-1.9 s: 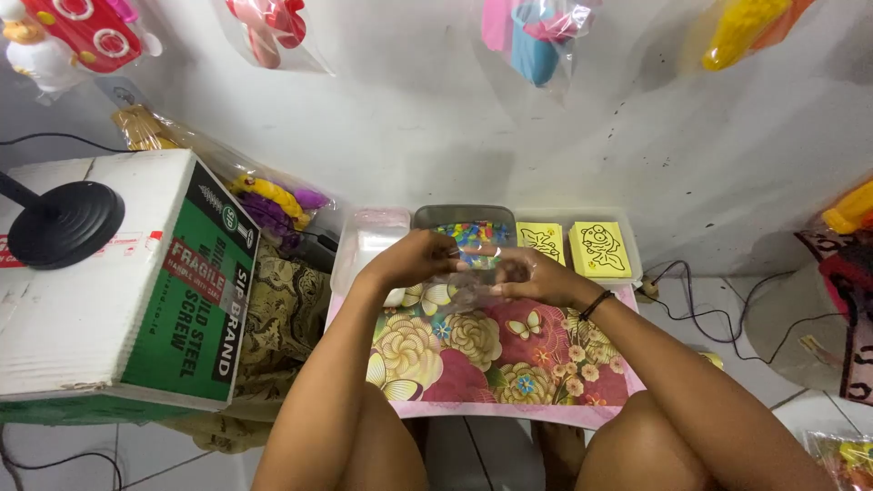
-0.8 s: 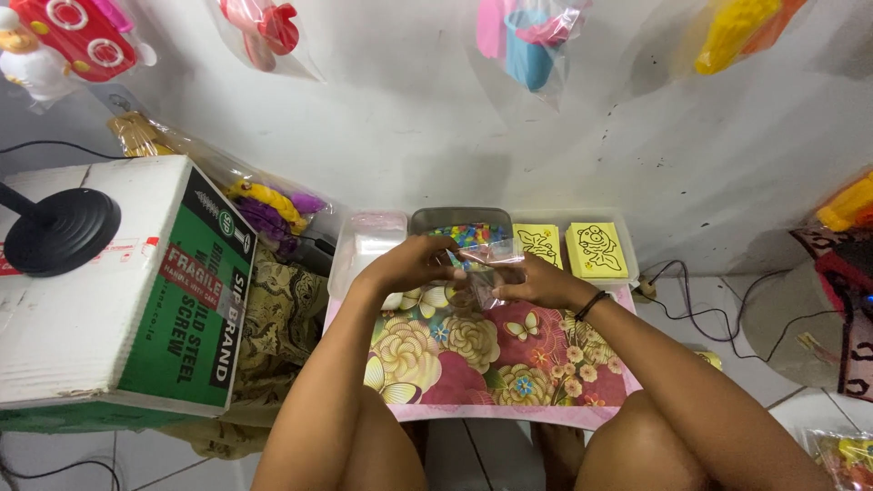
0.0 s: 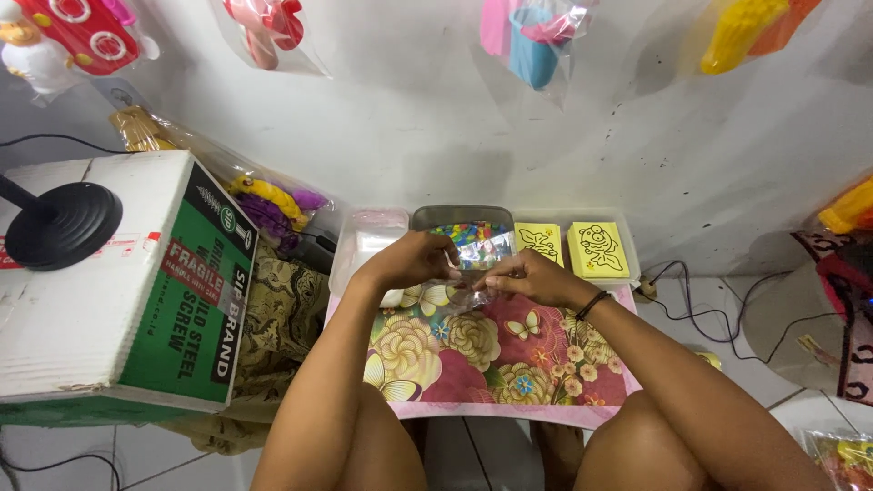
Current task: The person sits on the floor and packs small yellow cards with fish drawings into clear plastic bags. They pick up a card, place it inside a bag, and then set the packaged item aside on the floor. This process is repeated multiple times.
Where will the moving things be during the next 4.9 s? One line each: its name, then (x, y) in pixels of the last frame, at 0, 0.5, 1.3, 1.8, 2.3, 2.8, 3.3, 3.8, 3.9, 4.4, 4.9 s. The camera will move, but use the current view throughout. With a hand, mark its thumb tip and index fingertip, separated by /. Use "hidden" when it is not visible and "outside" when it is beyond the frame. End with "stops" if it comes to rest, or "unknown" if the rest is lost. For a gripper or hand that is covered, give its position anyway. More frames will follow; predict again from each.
clear plastic bag: (480, 262) (468, 254) (461, 245) (462, 247) stops
yellow card with fish drawing: (537, 243) (537, 243) (537, 243) (534, 244) (531, 238) (537, 227) (520, 209) (531, 208) (528, 211) (531, 216) (525, 220)
left hand: (455, 277)/(451, 266) (440, 259)/(435, 257) (426, 249)/(422, 246) (429, 253)/(423, 251) (429, 256)/(425, 253) (429, 261)/(424, 252) (428, 257)/(424, 253) (430, 256)/(423, 255) (431, 254)/(425, 256) (431, 251)/(427, 254) (439, 257)/(433, 259)
right hand: (491, 280)/(482, 285) (491, 274)/(489, 284) (559, 273)/(554, 260) (555, 261)/(559, 237) (557, 249)/(561, 209) (572, 226)/(560, 197) (547, 232)/(542, 227) (535, 230)/(562, 165) (541, 221)/(556, 176) (539, 231)/(566, 190) (534, 234)/(558, 200)

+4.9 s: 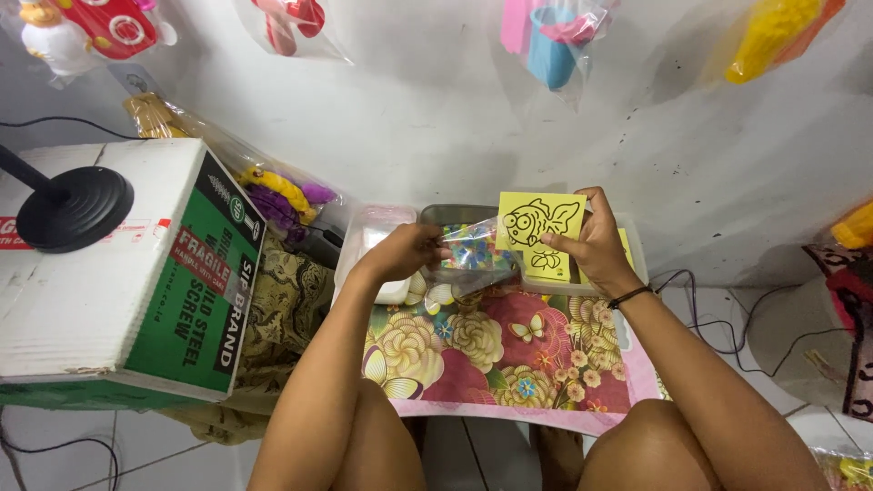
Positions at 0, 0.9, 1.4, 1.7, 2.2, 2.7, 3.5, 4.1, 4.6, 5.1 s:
clear plastic bag: (477, 248) (482, 245) (482, 245) (486, 243) (491, 241) (491, 244) (485, 253) (454, 255) stops
yellow card with fish drawing: (540, 222) (527, 237) (519, 242) (518, 245) (511, 242) (501, 245) (486, 255) (440, 263) (436, 254) (438, 254)
left hand: (447, 256)/(441, 258) (450, 249)/(440, 250) (450, 249)/(439, 252) (448, 251)/(440, 254) (454, 254)/(448, 257) (457, 259)/(456, 256) (465, 254)/(463, 248) (445, 246)/(442, 239) stops
right hand: (544, 237)/(571, 203) (539, 251)/(550, 203) (531, 259)/(539, 199) (529, 260)/(535, 202) (531, 246)/(533, 200) (523, 244)/(532, 215) (529, 230)/(514, 229) (510, 243)/(488, 235) (492, 309)/(475, 289) (490, 306)/(478, 294)

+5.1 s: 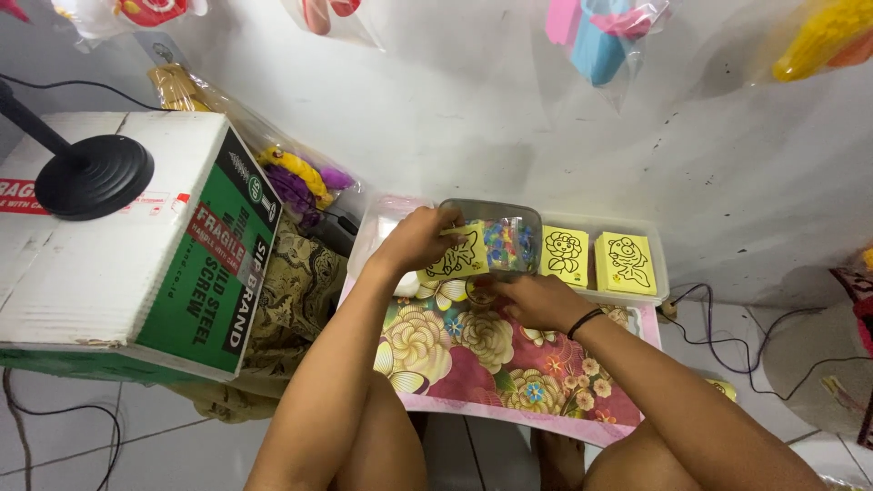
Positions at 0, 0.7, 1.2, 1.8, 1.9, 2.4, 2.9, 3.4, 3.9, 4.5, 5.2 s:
clear plastic bag: (473, 247) (473, 249) (473, 247) (473, 246) (473, 246) (476, 248) (483, 263) (497, 272) (497, 273) (488, 262) (487, 256)
yellow card with fish drawing: (456, 251) (455, 254) (457, 252) (457, 251) (457, 251) (458, 253) (468, 274) (483, 282) (484, 282) (479, 271) (472, 265)
left hand: (459, 240)/(457, 232) (460, 239)/(458, 232) (460, 237)/(458, 230) (460, 238)/(457, 232) (460, 238)/(457, 232) (462, 237)/(459, 232) (471, 253)/(471, 245) (489, 261)/(487, 265) (490, 260)/(492, 263) (480, 250)/(481, 248) (476, 243)/(477, 236)
right hand: (506, 308)/(493, 295) (513, 287)/(509, 285) (532, 292)/(531, 296) (529, 301)/(529, 305) (531, 304)/(533, 305) (532, 279)/(532, 279) (551, 246)/(550, 235) (531, 277)/(531, 270) (524, 283)/(518, 240) (553, 232)/(521, 242) (536, 245)/(513, 256)

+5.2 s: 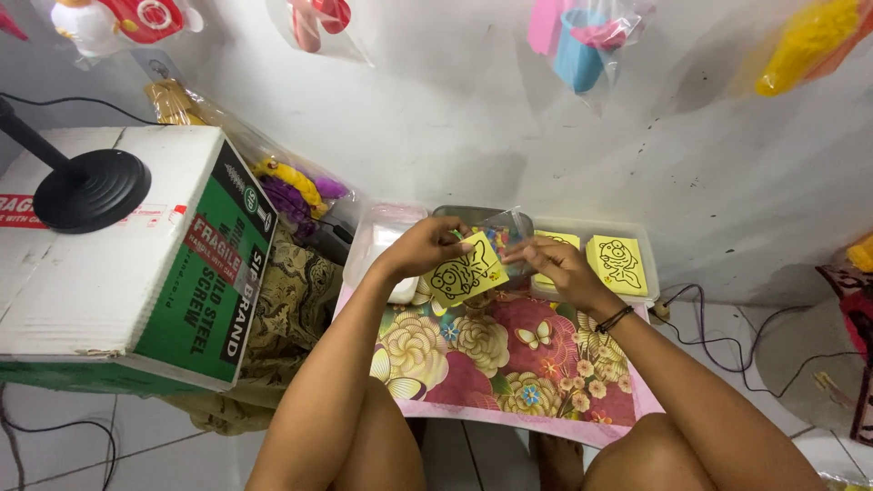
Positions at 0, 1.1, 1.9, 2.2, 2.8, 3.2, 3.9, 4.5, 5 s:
clear plastic bag: (479, 262) (467, 251) (464, 253) (467, 252) (478, 271) (489, 281) (495, 296) (503, 307) (506, 304)
yellow card with fish drawing: (465, 271) (447, 257) (444, 258) (447, 257) (465, 281) (476, 289) (486, 300) (489, 312) (493, 310)
left hand: (468, 249)/(469, 243) (450, 240)/(451, 231) (446, 242)/(446, 237) (447, 243)/(448, 236) (471, 260)/(473, 254) (484, 271)/(487, 267) (486, 284)/(490, 269) (489, 293)/(487, 287) (496, 295)/(499, 284)
right hand: (526, 250)/(504, 262) (512, 291)/(513, 269) (520, 279)/(522, 276) (536, 261)/(526, 243) (535, 259)/(528, 239) (529, 267)/(532, 242) (507, 286)/(516, 282) (505, 290)/(514, 279) (505, 294)/(510, 286)

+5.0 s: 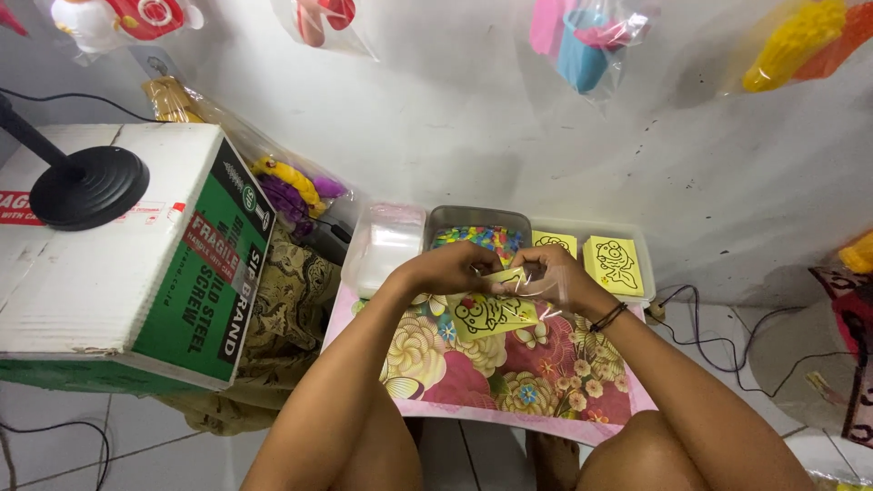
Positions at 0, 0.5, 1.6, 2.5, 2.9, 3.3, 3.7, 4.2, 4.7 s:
clear plastic bag: (505, 303) (490, 254) (495, 249) (501, 250) (499, 254) (500, 268) (499, 274) (497, 266) (498, 262)
yellow card with fish drawing: (492, 308) (488, 258) (488, 262) (498, 261) (497, 266) (500, 274) (499, 277) (497, 267) (498, 267)
strip of small colorful paint pots: hidden (475, 255) (479, 265) (494, 270) (493, 277) (499, 285) (497, 287) (497, 278) (496, 277)
left hand: (495, 294)/(498, 283) (479, 255)/(477, 239) (503, 269)/(492, 236) (479, 263)/(491, 230) (475, 268)/(489, 235) (481, 266)/(494, 239) (481, 263)/(494, 235) (477, 256)/(489, 237) (478, 228)/(476, 228)
right hand: (504, 292)/(509, 285) (566, 217)/(532, 218) (520, 254)/(522, 264) (537, 239)/(530, 249) (535, 244)/(530, 248) (531, 243)/(532, 249) (530, 244)/(527, 247) (533, 240)/(528, 230) (532, 247)/(553, 200)

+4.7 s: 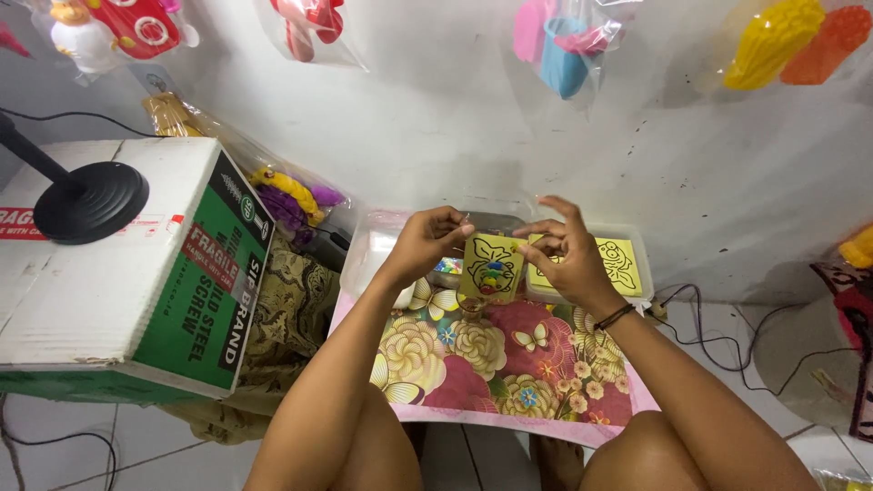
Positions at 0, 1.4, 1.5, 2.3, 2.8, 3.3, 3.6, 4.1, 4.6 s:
clear plastic bag: (492, 262) (501, 271) (502, 271) (505, 289) (495, 276) (494, 271) (518, 255) (649, 238) (747, 405)
yellow card with fish drawing: (492, 267) (501, 273) (502, 273) (505, 290) (495, 276) (494, 271) (518, 255) (649, 238) (747, 405)
strip of small colorful paint pots: (491, 277) (502, 282) (504, 282) (505, 301) (495, 288) (494, 282) (520, 266) (647, 248) hidden
left hand: (471, 229)/(470, 229) (469, 232)/(462, 247) (470, 225)/(467, 239) (483, 258)/(498, 235) (472, 248)/(482, 227) (468, 238)/(479, 221) (455, 230)/(470, 223) (465, 254)/(474, 249) (461, 281)/(469, 270)
right hand: (525, 247)/(544, 199) (532, 242)/(524, 236) (534, 242)/(526, 236) (508, 261)/(516, 206) (531, 249)/(541, 201) (526, 256)/(535, 201) (551, 243)/(563, 190) (684, 224)/(713, 183) (789, 412)/(799, 404)

